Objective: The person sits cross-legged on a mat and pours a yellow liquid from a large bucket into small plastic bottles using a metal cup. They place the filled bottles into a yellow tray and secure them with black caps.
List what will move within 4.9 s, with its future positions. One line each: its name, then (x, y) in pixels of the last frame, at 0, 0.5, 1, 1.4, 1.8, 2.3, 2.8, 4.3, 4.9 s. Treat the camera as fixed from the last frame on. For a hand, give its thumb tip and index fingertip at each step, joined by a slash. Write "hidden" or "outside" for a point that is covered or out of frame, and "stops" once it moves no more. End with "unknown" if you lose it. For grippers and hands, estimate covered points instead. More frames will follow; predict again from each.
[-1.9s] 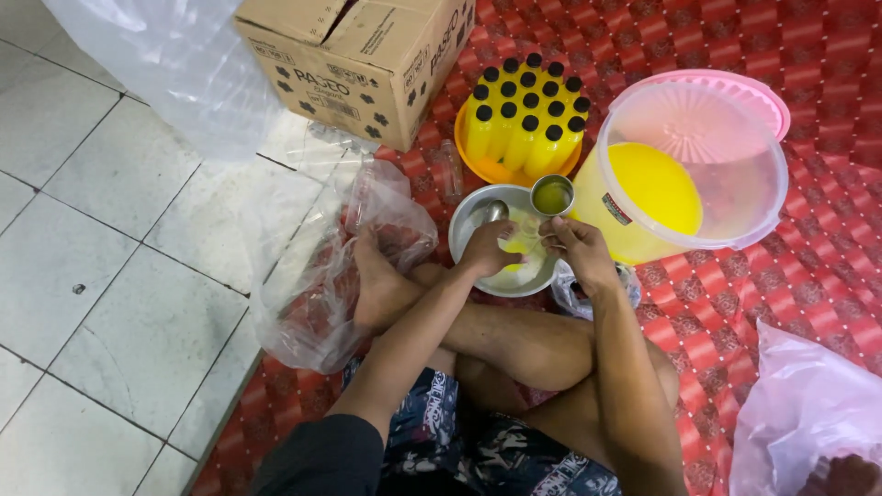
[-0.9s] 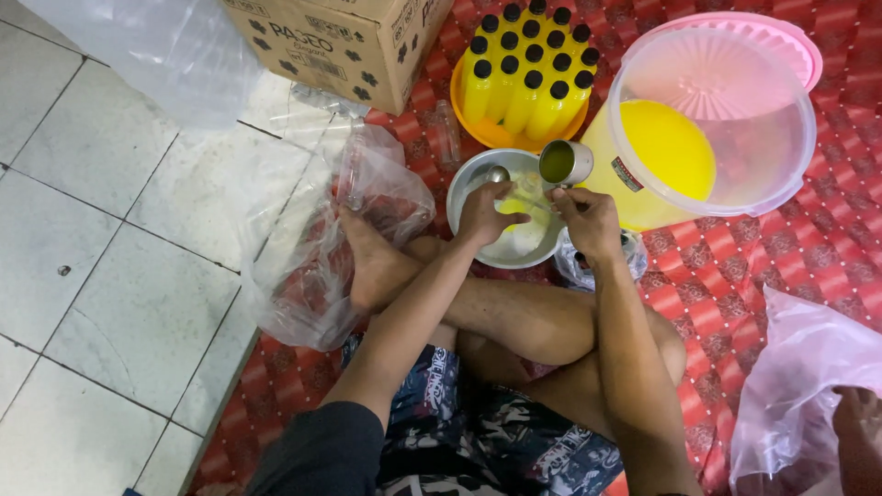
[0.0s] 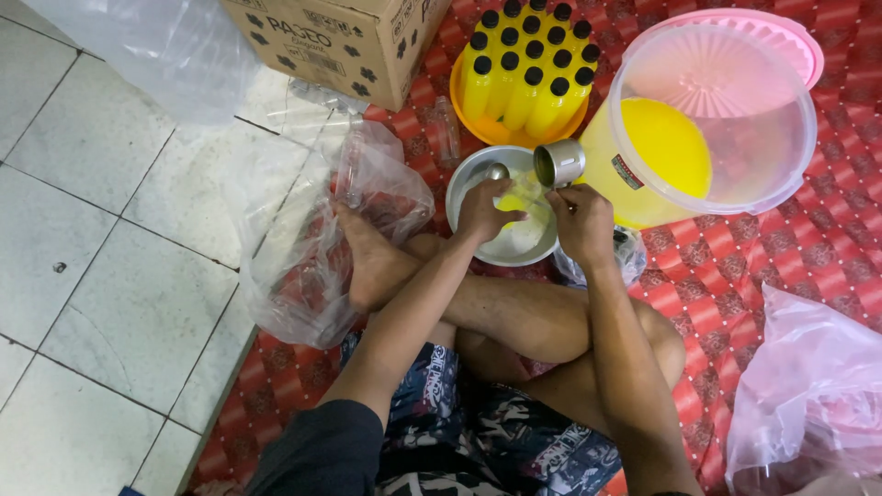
small metal cup: (558, 163) (552, 166) (548, 162) (594, 135) (668, 124) (630, 188) (634, 158) (644, 125) (694, 91)
right hand: (549, 194)/(550, 200) (547, 195)/(549, 199) (546, 189)/(549, 196) (623, 156)/(596, 176) (684, 120)/(684, 137) (631, 171)/(659, 166) (635, 139)/(647, 158) (662, 120)/(658, 136) (720, 123)/(689, 140)

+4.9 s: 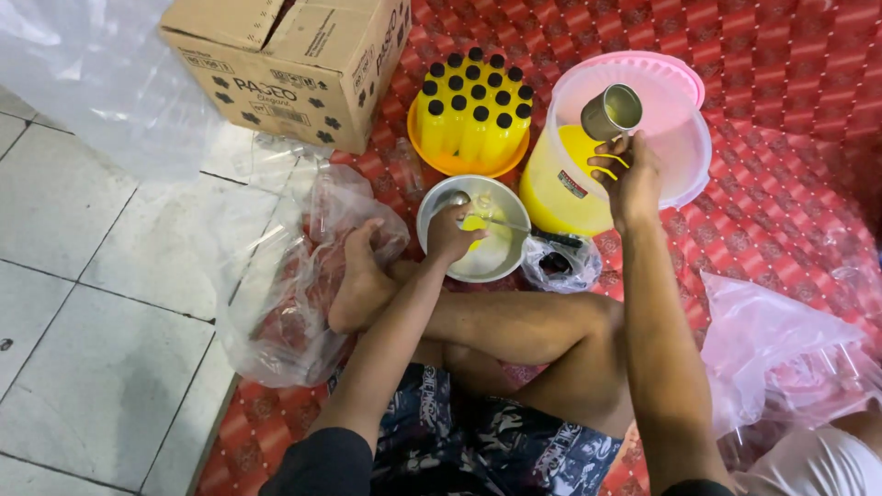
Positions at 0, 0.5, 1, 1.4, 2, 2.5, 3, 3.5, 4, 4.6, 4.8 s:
small metal cup: (612, 112) (516, 168) (521, 173) (515, 175) (510, 175) (510, 176) (512, 174) (566, 148) (607, 151) (556, 178) (568, 136)
right hand: (637, 134)/(615, 151) (522, 190)/(509, 201) (514, 197)/(504, 203) (510, 199)/(504, 204) (506, 202)/(509, 206) (509, 201)/(511, 204) (518, 196)/(511, 208) (582, 178)/(569, 183) (614, 145)/(621, 153) (579, 175)/(579, 181) (589, 144)/(584, 153)

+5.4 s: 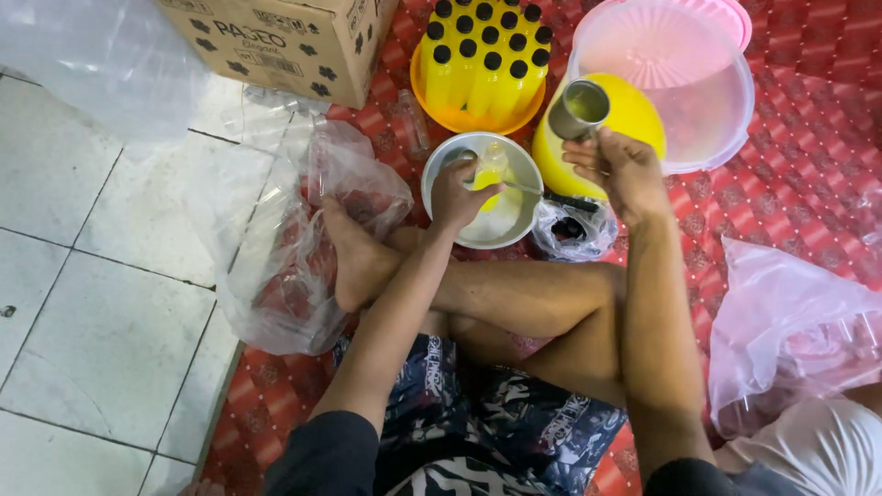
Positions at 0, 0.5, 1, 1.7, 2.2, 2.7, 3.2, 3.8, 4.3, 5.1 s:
small metal cup: (579, 109) (535, 141) (537, 141) (526, 148) (524, 152) (521, 154) (521, 152) (586, 101) (596, 82) (613, 50)
right hand: (601, 128)/(584, 143) (533, 167)/(525, 176) (529, 168)/(525, 173) (516, 176)/(516, 181) (519, 184)/(522, 183) (519, 184)/(522, 183) (521, 183)/(521, 182) (633, 106)/(612, 131) (612, 137)/(625, 137) (644, 67)/(625, 87)

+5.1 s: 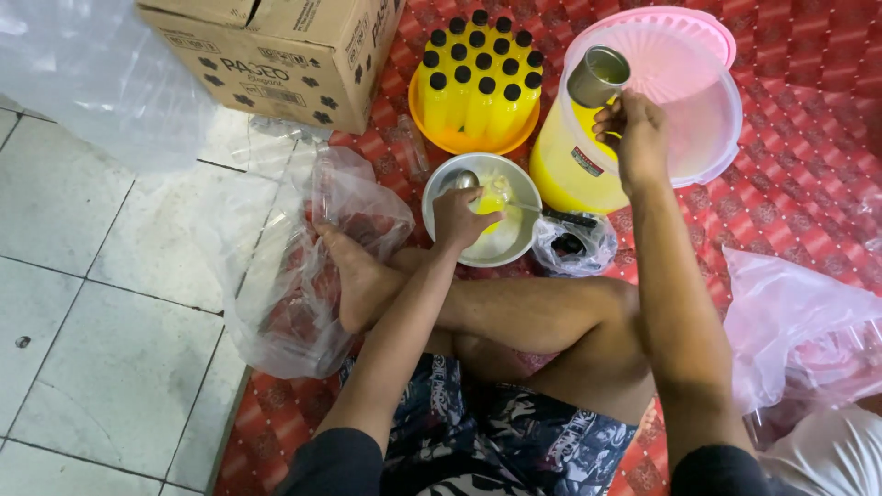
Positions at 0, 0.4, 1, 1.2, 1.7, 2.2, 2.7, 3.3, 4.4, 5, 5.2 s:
small metal cup: (598, 76) (523, 132) (513, 138) (512, 144) (512, 146) (511, 151) (508, 152) (503, 153) (506, 149) (515, 144) (527, 137)
small clear plastic bottle: (489, 201) (485, 200) (484, 192) (485, 190) (481, 184) (480, 183) (480, 183) (478, 186) (476, 183) (473, 186) (484, 184)
left hand: (506, 216)/(484, 190) (499, 212)/(478, 187) (499, 203)/(482, 182) (496, 200)/(480, 179) (498, 192)/(483, 174) (496, 192)/(482, 174) (494, 193)/(479, 172) (492, 195)/(476, 173) (492, 191)/(477, 178) (491, 191)/(469, 170) (497, 197)/(479, 177)
right hand: (629, 90)/(612, 109) (546, 139)/(533, 163) (520, 159)/(512, 173) (521, 163)/(512, 175) (515, 169)/(509, 175) (514, 178)/(512, 181) (510, 179)/(512, 179) (507, 180)/(510, 179) (514, 175)/(517, 178) (523, 170)/(527, 186) (534, 165)/(533, 171)

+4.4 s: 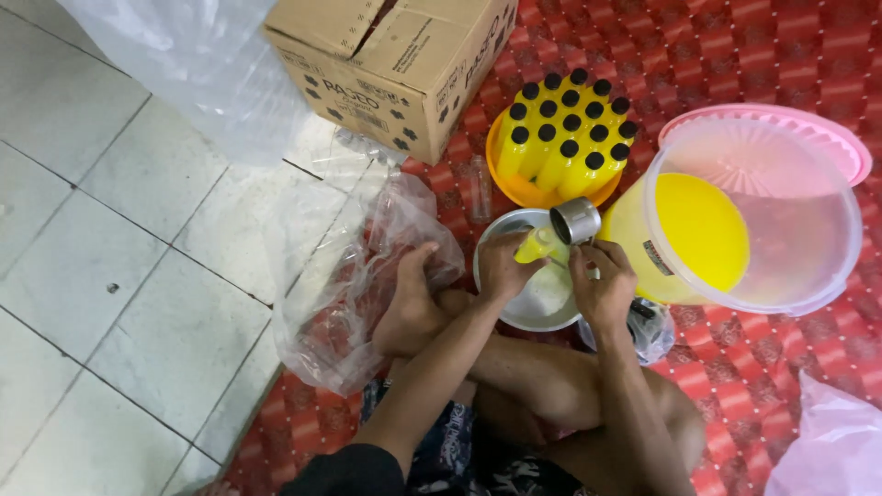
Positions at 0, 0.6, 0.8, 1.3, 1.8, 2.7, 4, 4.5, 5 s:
small metal cup: (575, 220) (586, 217) (600, 216) (643, 224) (697, 242) (666, 255) (661, 257) (675, 204) (683, 162)
right hand: (577, 249)/(579, 252) (588, 245)/(588, 262) (600, 246)/(598, 251) (651, 251)/(639, 264) (707, 227)/(710, 250) (676, 251)/(681, 251) (672, 249)/(673, 249) (693, 216)/(685, 221) (709, 198)/(690, 205)

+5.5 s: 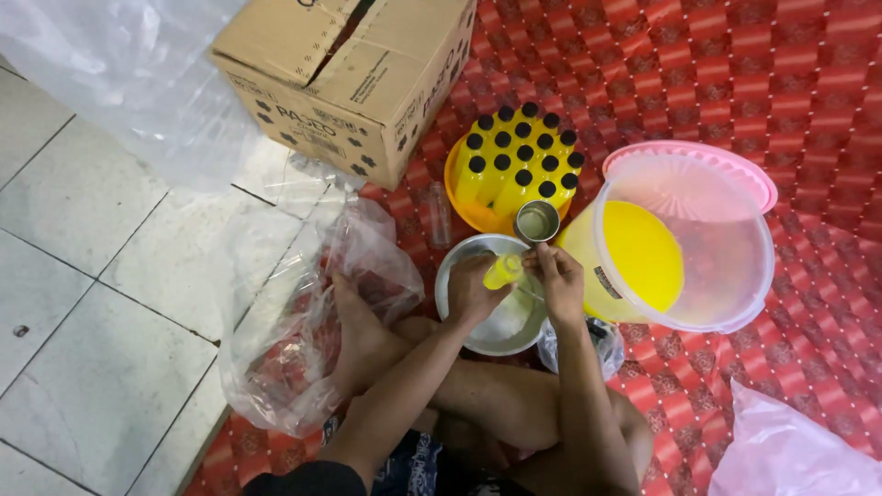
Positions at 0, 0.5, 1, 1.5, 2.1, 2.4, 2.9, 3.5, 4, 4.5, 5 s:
small metal cup: (537, 222) (540, 251) (539, 251) (541, 251) (533, 251) (532, 251) (532, 252) (536, 247) (578, 242) (668, 218) (706, 220)
small clear plastic bottle: (503, 271) (500, 271) (498, 268) (499, 270) (500, 271) (501, 271) (501, 272) (501, 270) (505, 288) (545, 288) (520, 326)
left hand: (510, 283)/(501, 263) (515, 280)/(501, 262) (511, 279)/(498, 259) (514, 280)/(499, 260) (514, 280)/(500, 259) (513, 281)/(500, 260) (513, 281)/(501, 261) (516, 279)/(502, 263) (521, 305)/(501, 283) (562, 326)/(541, 270) (535, 348)/(527, 298)
right hand: (546, 245)/(533, 256) (533, 274)/(530, 281) (529, 276)/(528, 281) (536, 279)/(536, 283) (528, 278)/(531, 282) (529, 276)/(532, 281) (526, 277)/(531, 281) (524, 271)/(529, 276) (589, 264)/(570, 274) (708, 220)/(686, 228) (755, 211)/(746, 232)

